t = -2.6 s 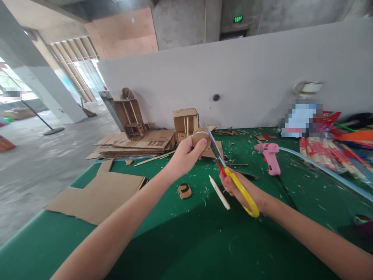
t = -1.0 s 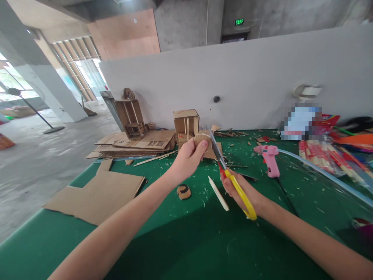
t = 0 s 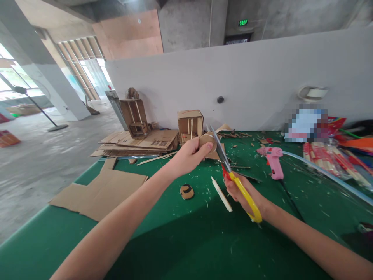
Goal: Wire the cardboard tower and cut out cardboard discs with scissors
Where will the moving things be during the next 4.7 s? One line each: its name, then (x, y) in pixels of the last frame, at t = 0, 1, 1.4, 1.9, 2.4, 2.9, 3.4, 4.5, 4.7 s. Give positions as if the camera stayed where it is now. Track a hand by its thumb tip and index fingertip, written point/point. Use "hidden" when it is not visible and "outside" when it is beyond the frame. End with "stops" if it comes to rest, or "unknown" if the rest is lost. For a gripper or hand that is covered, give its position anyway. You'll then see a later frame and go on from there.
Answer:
left hand: (212, 143)/(203, 154) (213, 141)/(208, 153) (213, 143)/(205, 155) (213, 143)/(206, 156) (213, 145)/(199, 156) (210, 151)/(200, 159) (207, 147)/(202, 151) (214, 141)/(211, 147) (215, 141)/(210, 147)

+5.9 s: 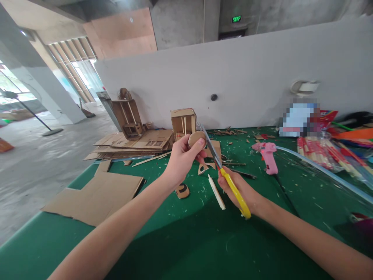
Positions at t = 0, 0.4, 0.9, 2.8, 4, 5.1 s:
yellow and red scissors: (222, 170) (223, 169) (223, 170) (223, 169) (227, 162) (231, 159)
cardboard disc with black marking: (182, 191) (182, 191) (182, 191) (182, 191) (182, 191) (192, 183)
left hand: (206, 139)/(203, 145) (207, 142)/(204, 147) (207, 144)/(202, 149) (203, 143)/(193, 153) (196, 155)/(193, 154) (195, 187)/(193, 177)
right hand: (215, 177)/(218, 181) (216, 177)/(218, 181) (216, 177)/(217, 179) (216, 178)/(221, 182) (219, 170)/(221, 172) (226, 161)/(226, 171)

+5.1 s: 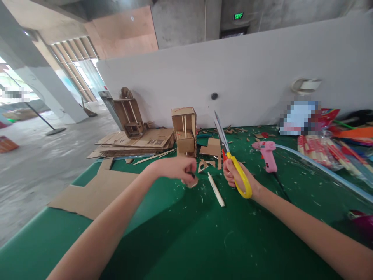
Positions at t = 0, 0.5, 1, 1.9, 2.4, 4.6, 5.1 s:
yellow and red scissors: (230, 156) (227, 158) (224, 159) (220, 164) (221, 164) stops
cardboard disc with black marking: (191, 180) (194, 139) (200, 139) (193, 136) (193, 137) (194, 139) (193, 141)
left hand: (194, 184)/(192, 175) (191, 138)/(189, 141) (199, 141)/(198, 139) (195, 136)/(193, 138) (195, 138)/(192, 138) (196, 138)/(197, 139) (196, 140)/(197, 142)
right hand: (225, 159)/(225, 168) (222, 163)/(221, 171) (216, 169)/(217, 168) (214, 177)/(213, 170) (216, 177)/(213, 171) (214, 174)/(218, 176) (214, 175)/(214, 175)

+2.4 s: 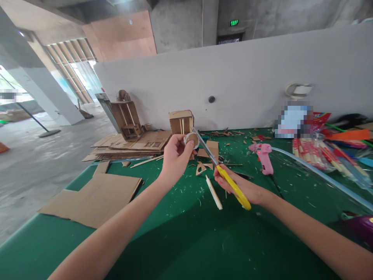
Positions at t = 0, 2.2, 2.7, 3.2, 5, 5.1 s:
left hand: (194, 141)/(190, 141) (194, 142)/(196, 143) (194, 144)/(195, 145) (199, 144)/(195, 151) (195, 143)/(191, 153) (195, 143)/(190, 153)

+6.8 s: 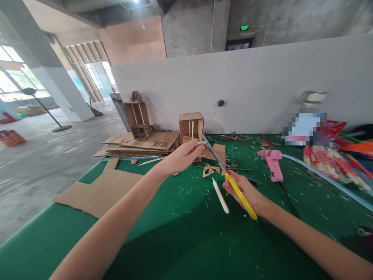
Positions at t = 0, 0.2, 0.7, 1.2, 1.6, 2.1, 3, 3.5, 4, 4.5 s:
yellow and red scissors: (227, 174) (225, 176) (227, 174) (226, 174) (223, 177) (224, 178) (235, 166) (233, 165) (236, 161) (238, 159)
cardboard disc with black marking: (201, 145) (199, 147) (201, 145) (199, 146) (196, 146) (195, 147) (195, 141) (195, 143) (195, 171) (194, 171)
left hand: (206, 146)/(202, 157) (203, 149)/(205, 157) (206, 145)/(202, 153) (204, 147)/(203, 153) (200, 149)/(197, 155) (199, 151)/(194, 158) (196, 142)/(197, 145) (197, 143)/(195, 143) (194, 168)/(196, 162) (197, 169)/(198, 171)
right hand: (219, 183)/(222, 182) (219, 186)/(222, 185) (221, 182)/(220, 178) (219, 182)/(222, 181) (217, 187)/(225, 186) (215, 188)/(223, 186) (232, 171)/(229, 180) (233, 173)/(228, 181) (236, 166)/(233, 178) (237, 163)/(232, 175)

